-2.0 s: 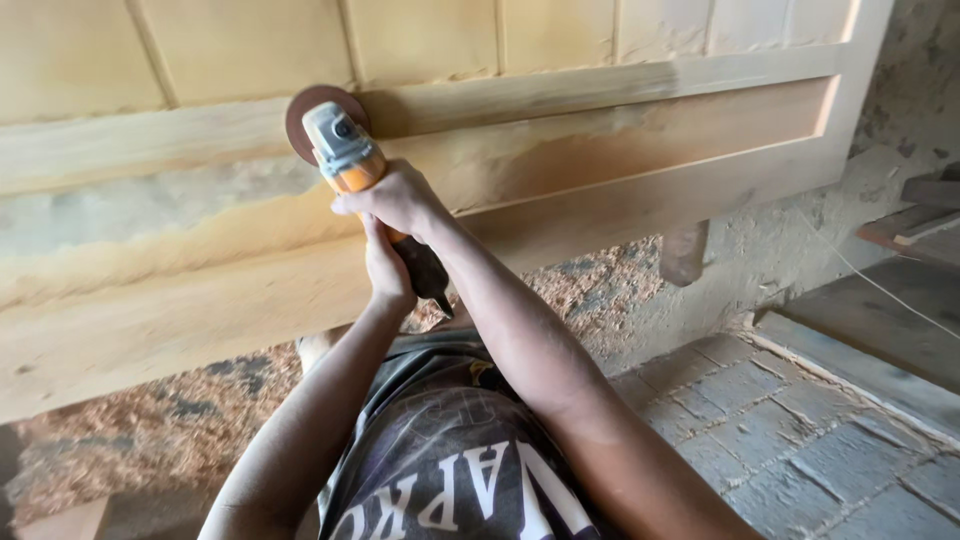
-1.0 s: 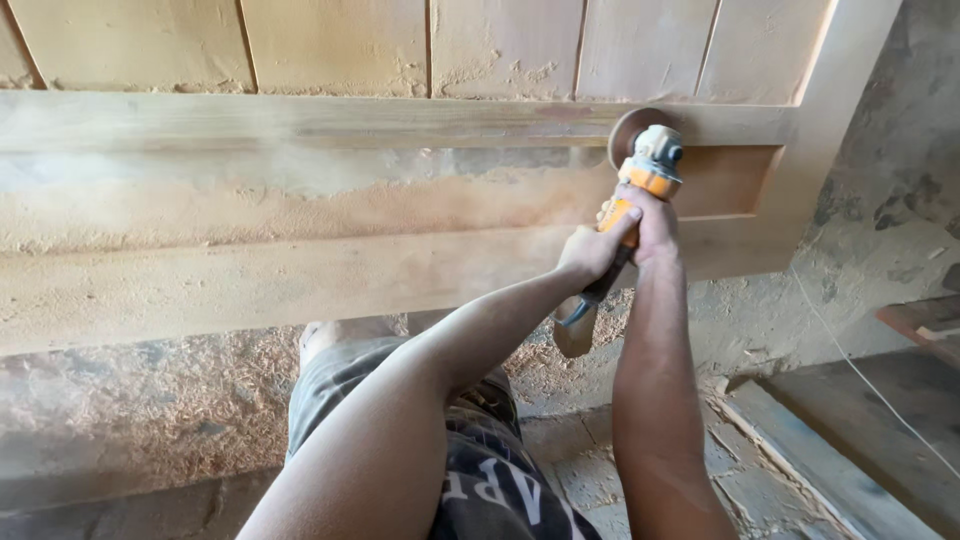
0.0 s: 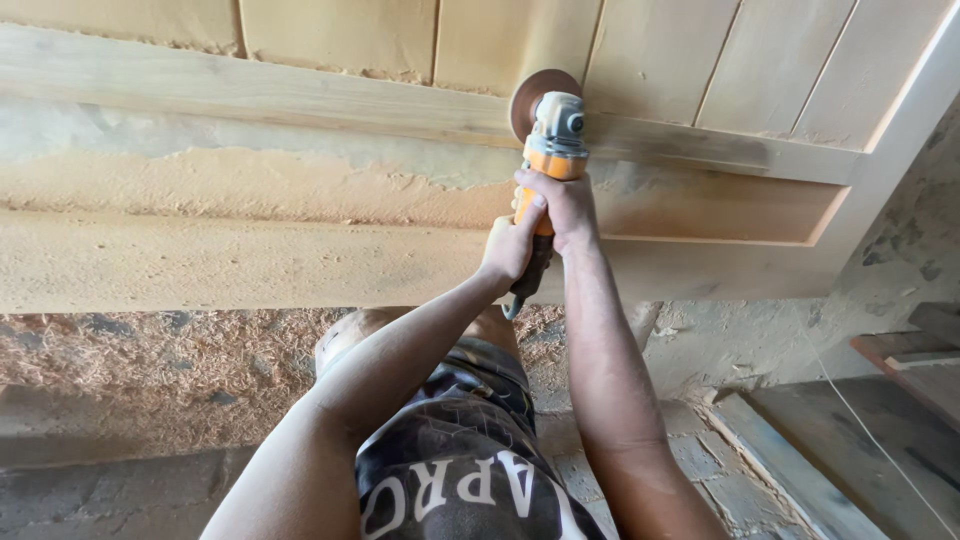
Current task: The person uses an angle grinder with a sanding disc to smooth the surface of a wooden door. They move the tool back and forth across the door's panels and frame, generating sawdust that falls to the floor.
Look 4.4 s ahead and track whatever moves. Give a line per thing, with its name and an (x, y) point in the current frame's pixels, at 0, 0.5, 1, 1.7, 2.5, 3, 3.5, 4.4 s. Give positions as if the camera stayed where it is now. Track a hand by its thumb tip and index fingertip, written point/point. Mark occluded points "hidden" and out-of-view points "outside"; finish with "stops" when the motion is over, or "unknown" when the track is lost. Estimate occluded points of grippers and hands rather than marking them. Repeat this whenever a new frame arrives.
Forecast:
orange angle grinder with sanding disc: (552, 168) (413, 163) (501, 185) (616, 167) (563, 158) (511, 145) (379, 138) (478, 136)
left hand: (539, 198)/(547, 235) (404, 201)/(437, 191) (492, 215)/(523, 237) (604, 193)/(602, 234) (551, 187)/(564, 221) (494, 179)/(520, 212) (374, 181)/(409, 173) (461, 170)/(484, 209)
right hand: (523, 172)/(529, 165) (390, 185)/(396, 167) (474, 201)/(480, 191) (593, 173)/(594, 164) (538, 165)/(540, 163) (482, 159)/(487, 154) (358, 172)/(368, 152) (444, 143)/(452, 142)

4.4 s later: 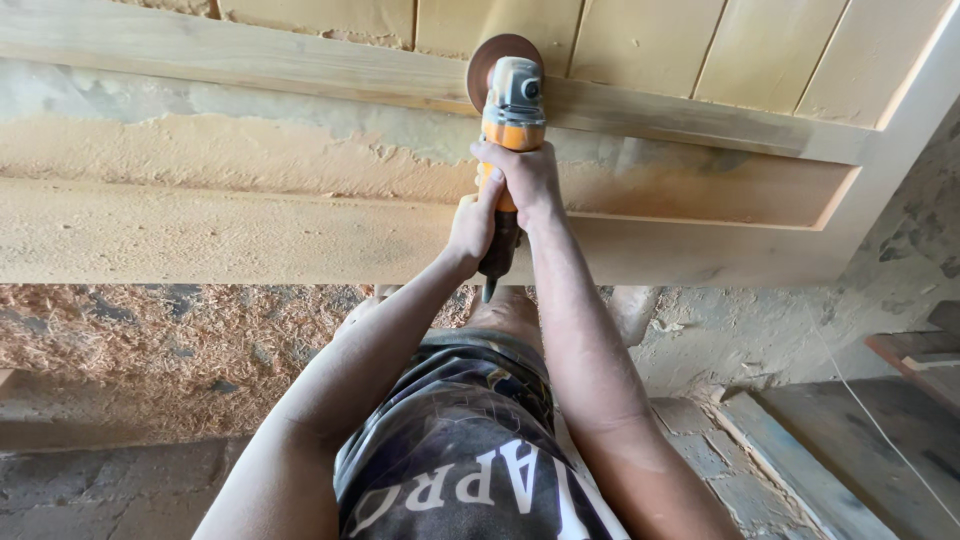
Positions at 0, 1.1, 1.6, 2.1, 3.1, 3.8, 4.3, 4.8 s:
orange angle grinder with sanding disc: (511, 139) (552, 164) (575, 191) (659, 163) (545, 155) (553, 188) (657, 185) (640, 188)
left hand: (494, 173)/(514, 213) (535, 196)/(553, 232) (563, 218)/(583, 234) (646, 193)/(642, 225) (532, 189)/(556, 221) (540, 219)/(565, 242) (642, 215)/(640, 245) (625, 221)/(631, 251)
right hand: (478, 147)/(485, 145) (523, 174)/(530, 166) (555, 201)/(557, 189) (632, 172)/(633, 162) (517, 166)/(523, 157) (530, 204)/(533, 195) (631, 196)/(631, 189) (614, 199)/(615, 188)

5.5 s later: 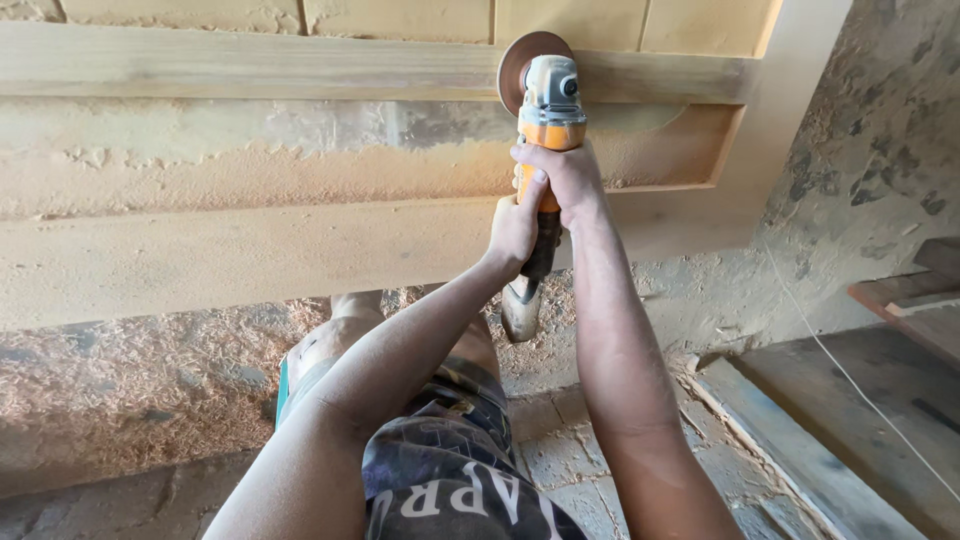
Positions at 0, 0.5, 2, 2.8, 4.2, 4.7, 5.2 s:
orange angle grinder with sanding disc: (550, 138) (524, 136) (625, 119) (599, 134) (571, 140) (557, 145) (522, 145)
left hand: (536, 175)/(554, 206) (509, 172)/(538, 200) (616, 159)/(633, 189) (590, 171)/(613, 201) (561, 178)/(574, 213) (545, 182)/(565, 213) (508, 182)/(541, 199)
right hand: (517, 149)/(523, 143) (492, 151)/(498, 141) (596, 142)/(598, 125) (568, 159)/(572, 140) (543, 156)/(545, 145) (529, 160)/(531, 151) (494, 166)/(500, 153)

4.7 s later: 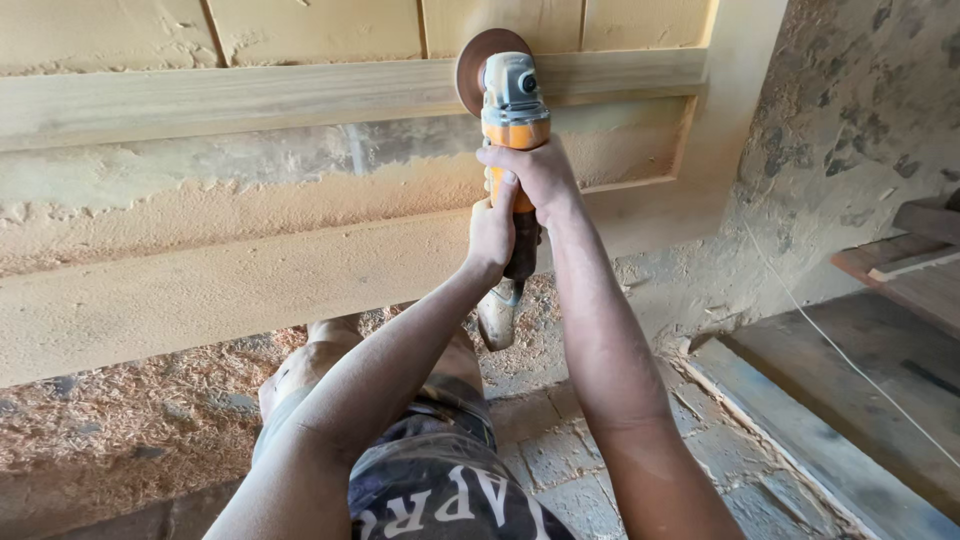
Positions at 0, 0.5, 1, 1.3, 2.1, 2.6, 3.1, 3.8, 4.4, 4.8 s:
orange angle grinder with sanding disc: (516, 137) (480, 138) (489, 137) (568, 119) (423, 139) (546, 138) (590, 106) (544, 115) (521, 116) (468, 116)
left hand: (507, 175)/(531, 207) (469, 177)/(507, 194) (488, 176)/(524, 201) (562, 160)/(572, 199) (418, 175)/(465, 194) (542, 173)/(566, 199) (583, 149)/(594, 185) (538, 157)/(558, 182) (515, 155)/(541, 183) (459, 160)/(501, 173)
right hand: (487, 154)/(490, 144) (450, 161)/(456, 147) (463, 164)/(466, 146) (540, 136)/(542, 125) (394, 168)/(401, 147) (520, 159)/(524, 142) (562, 123)/(563, 113) (514, 134)/(518, 122) (490, 135)/(496, 116) (437, 144)/(444, 132)

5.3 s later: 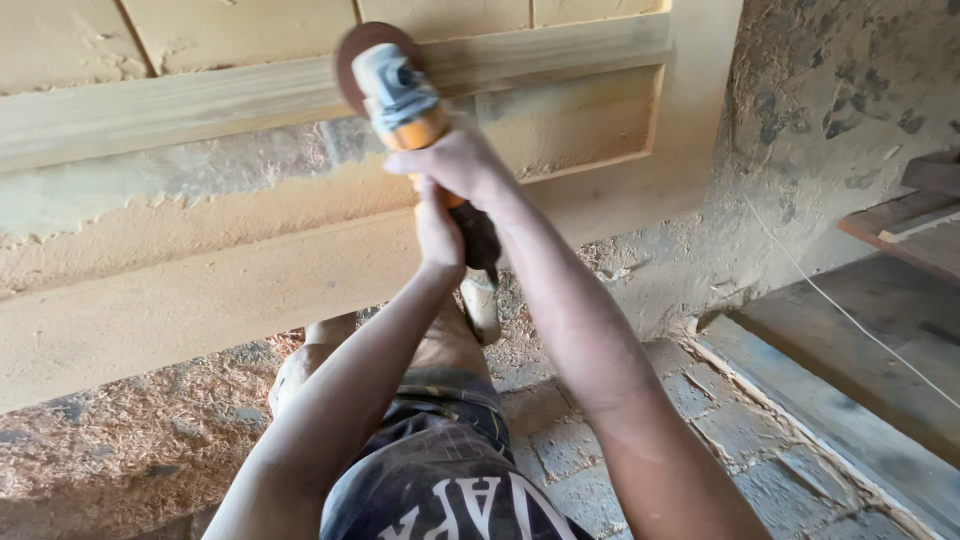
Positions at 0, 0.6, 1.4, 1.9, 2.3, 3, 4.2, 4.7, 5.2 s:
orange angle grinder with sanding disc: (415, 135) (565, 77) (429, 120) (391, 120) (248, 129) (555, 93) (224, 143) (318, 130) (522, 63)
left hand: (419, 174)/(463, 171) (562, 120)/(568, 163) (432, 162)/(463, 190) (397, 165)/(435, 189) (271, 187)/(316, 167) (550, 132)/(554, 185) (248, 195)/(283, 166) (328, 177)/(357, 158) (519, 107)/(542, 152)
right hand: (393, 169)/(396, 147) (536, 99)/(536, 93) (393, 141)/(399, 130) (352, 143)/(360, 132) (230, 175)/(239, 153) (531, 108)/(530, 101) (202, 187)/(220, 158) (293, 163)/(304, 144) (497, 87)/(497, 79)

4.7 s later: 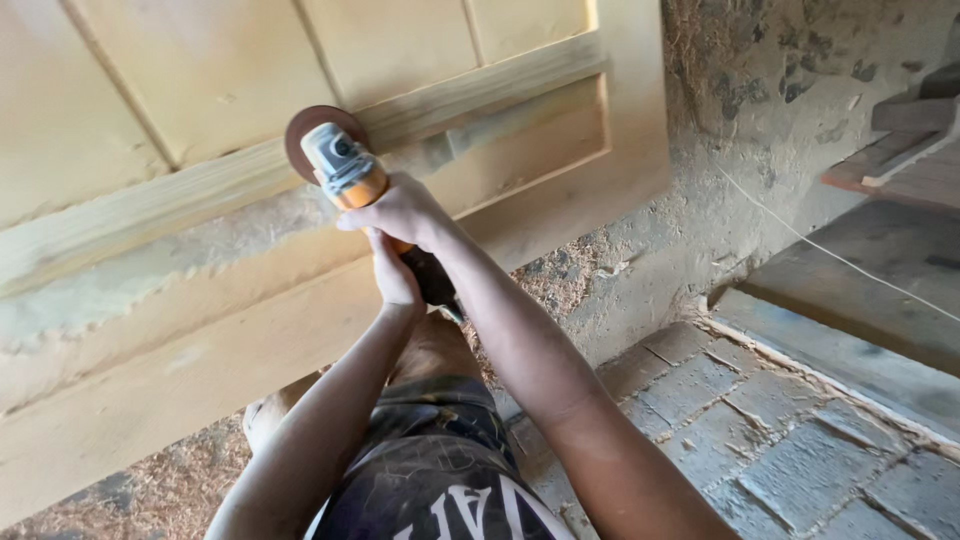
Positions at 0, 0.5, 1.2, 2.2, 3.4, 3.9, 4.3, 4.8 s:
orange angle grinder with sanding disc: (363, 192) (543, 135) (463, 158) (234, 185) (234, 138) (393, 140) (382, 136) (130, 151)
left hand: (369, 231)/(392, 213) (540, 171)/(560, 208) (462, 194)/(499, 219) (251, 234)/(301, 208) (234, 184)/(297, 194) (393, 177)/(425, 212) (375, 170)/(413, 206) (140, 206)/(210, 191)
right hand: (345, 224)/(353, 206) (521, 156)/(521, 149) (437, 181)/(441, 170) (216, 228)/(228, 205) (189, 165)/(204, 156) (365, 160)/(369, 153) (352, 149)/(359, 147) (98, 190)/(129, 182)

